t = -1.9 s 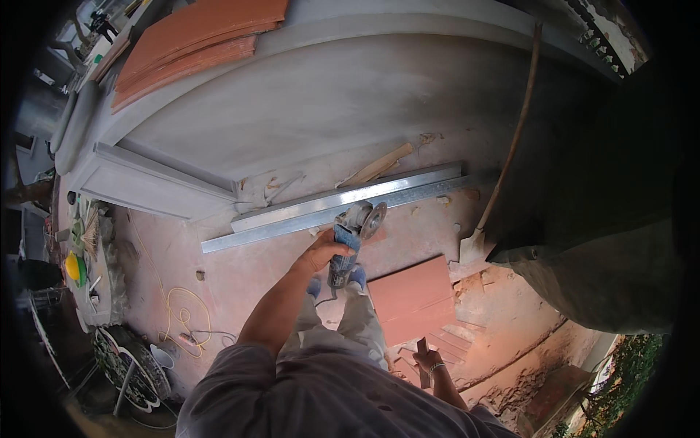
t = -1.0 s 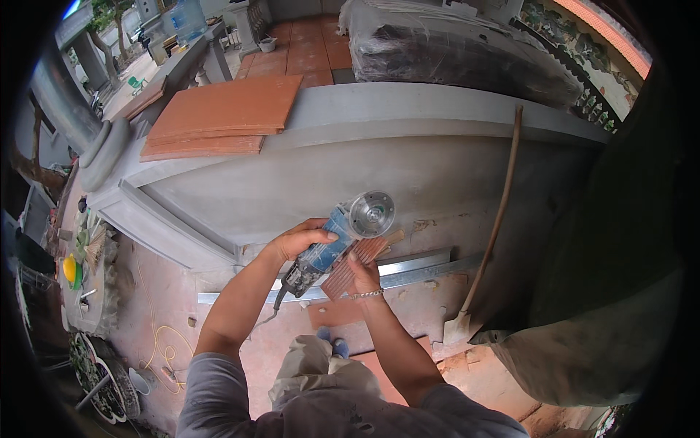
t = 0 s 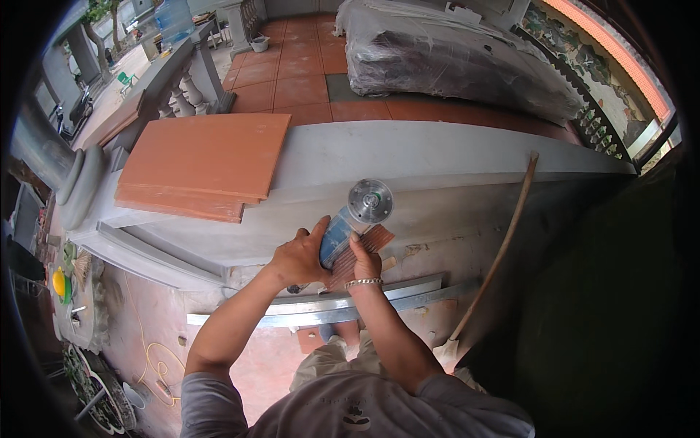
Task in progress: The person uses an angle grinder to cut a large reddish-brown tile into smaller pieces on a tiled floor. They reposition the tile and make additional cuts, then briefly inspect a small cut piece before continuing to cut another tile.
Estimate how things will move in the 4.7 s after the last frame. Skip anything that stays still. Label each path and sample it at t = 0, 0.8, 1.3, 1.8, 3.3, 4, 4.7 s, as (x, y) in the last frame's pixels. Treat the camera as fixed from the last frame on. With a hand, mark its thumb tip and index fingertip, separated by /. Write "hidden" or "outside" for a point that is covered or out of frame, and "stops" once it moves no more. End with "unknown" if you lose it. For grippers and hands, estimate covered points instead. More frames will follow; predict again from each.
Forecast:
blue angle grinder: (340, 234) (330, 226) (332, 223) stops
small ribbed terracotta tile strip: (359, 255) (347, 251) (428, 213) (371, 137) (377, 141) (378, 145) (388, 138)
left hand: (325, 279)/(322, 218) (321, 261)/(318, 207) (318, 258)/(319, 212) (316, 258)/(318, 215) (314, 250)/(320, 207) stops
right hand: (353, 233)/(350, 230) (343, 226)/(341, 228) (425, 204)/(424, 194) (349, 136)/(353, 141) (352, 150)/(362, 144) stops

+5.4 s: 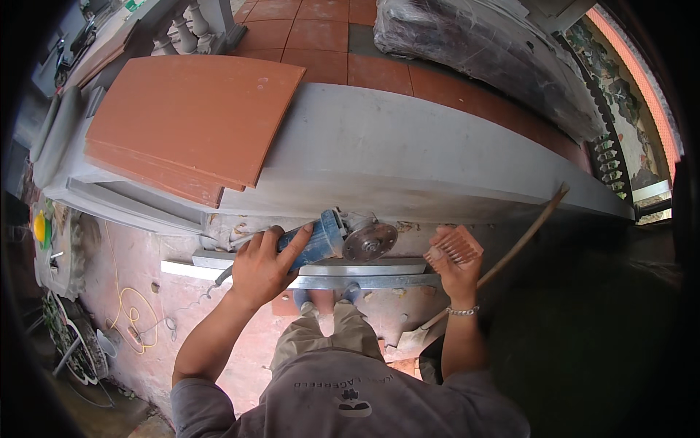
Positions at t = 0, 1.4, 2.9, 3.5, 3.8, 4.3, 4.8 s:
blue angle grinder: (317, 240) (302, 284) (337, 225) (324, 273) (312, 289) (307, 277) (325, 200)
small ribbed terracotta tile strip: (453, 249) (411, 328) (399, 232) (405, 247) (394, 252) (391, 241) (459, 225)
left hand: (292, 264)/(311, 227) (272, 285)/(289, 272) (322, 270)/(313, 209) (311, 301)/(326, 271) (282, 284)/(336, 290) (311, 317)/(287, 244) (336, 228)/(307, 165)
right hand: (432, 247)/(439, 235) (375, 325)/(382, 318) (389, 213)/(395, 210) (391, 245)/(398, 227) (388, 251)/(385, 231) (395, 223)/(381, 216) (471, 211)/(461, 195)

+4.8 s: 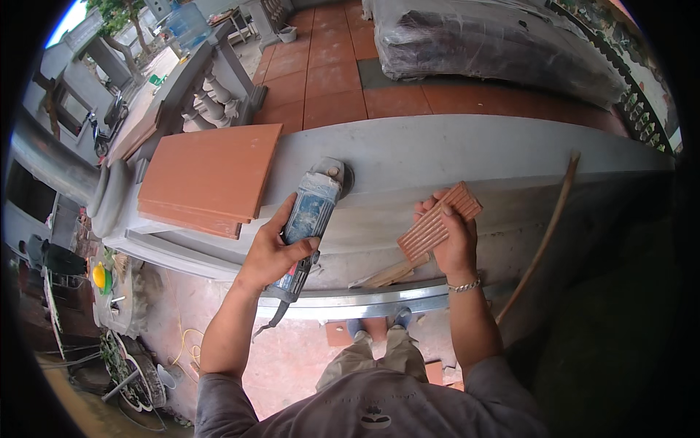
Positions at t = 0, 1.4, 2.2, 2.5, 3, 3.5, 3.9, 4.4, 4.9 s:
blue angle grinder: (308, 221) (309, 236) (317, 261) (340, 245) stops
small ribbed terracotta tile strip: (439, 222) (380, 144) (415, 229) (436, 227) (410, 160) (305, 114) (296, 141) (292, 133) (290, 147)
left hand: (315, 241)/(294, 197) (315, 261)/(290, 226) (318, 273)/(332, 265) (352, 254)/(351, 240) (338, 250)/(355, 238) (336, 252)/(360, 239) stops
right hand: (445, 206)/(436, 193) (366, 127)/(367, 121) (393, 239)/(395, 225) (417, 231)/(416, 219) (398, 149)/(390, 135) (292, 149)/(290, 128) (299, 167)/(297, 152) (296, 158)/(301, 145) (293, 168)/(297, 155)

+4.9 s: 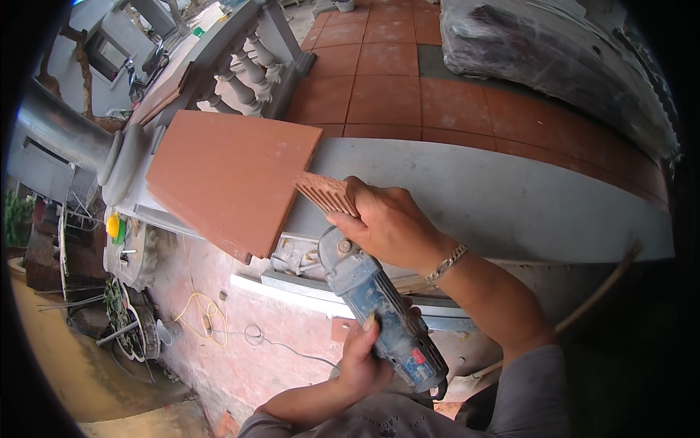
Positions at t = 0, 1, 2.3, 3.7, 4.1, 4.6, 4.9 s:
blue angle grinder: (374, 303) (373, 299) (304, 361) outside outside outside outside
small ribbed terracotta tile strip: (328, 195) (327, 178) (489, 296) (458, 332) stops
left hand: (365, 322)/(398, 298) (367, 322)/(399, 297) (269, 367)/(328, 365) outside/(352, 437) outside outside/(319, 435) outside
right hand: (329, 210)/(338, 191) (330, 204)/(343, 184) (499, 322)/(495, 318) outside outside outside outside

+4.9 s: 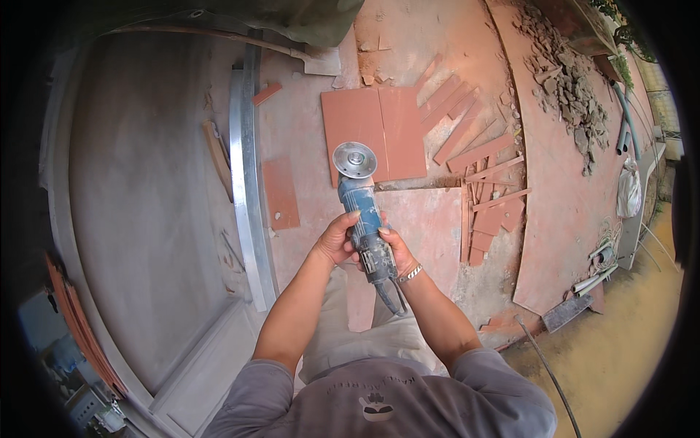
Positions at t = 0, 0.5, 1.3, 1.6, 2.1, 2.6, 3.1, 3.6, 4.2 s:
blue angle grinder: (362, 209) (424, 194) (426, 197) (418, 187) (384, 149) (377, 141) stops
left hand: (355, 211)/(372, 213) (411, 227)/(400, 205) (375, 298)/(373, 281) (346, 359)/(352, 353) (341, 187)/(336, 159) stops
right hand: (383, 230)/(352, 233) (414, 215)/(416, 207) (416, 223)/(430, 209) (413, 212)/(429, 192) (383, 169)/(394, 156) (372, 160)/(386, 148) stops

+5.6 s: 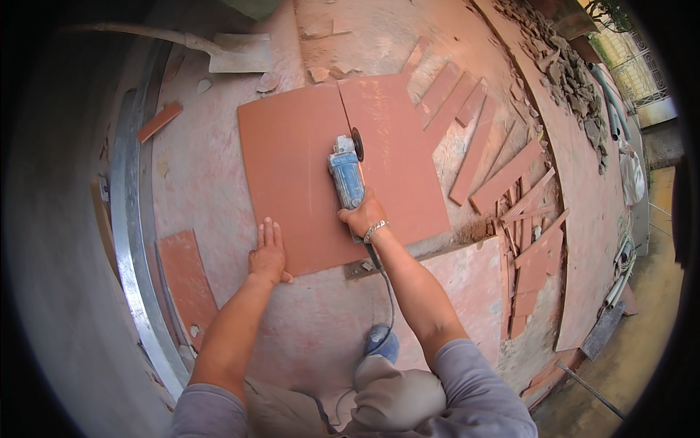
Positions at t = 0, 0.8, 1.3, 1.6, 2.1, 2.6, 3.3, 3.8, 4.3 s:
blue angle grinder: (347, 177) (349, 182) (348, 183) (350, 188) (349, 190) (350, 191) (350, 194) stops
right hand: (344, 214)/(365, 193) (344, 220)/(367, 197) (344, 221)/(368, 199) (346, 224)/(367, 204) (345, 227)/(368, 205) (345, 228)/(369, 204) (346, 232)/(370, 209) stops

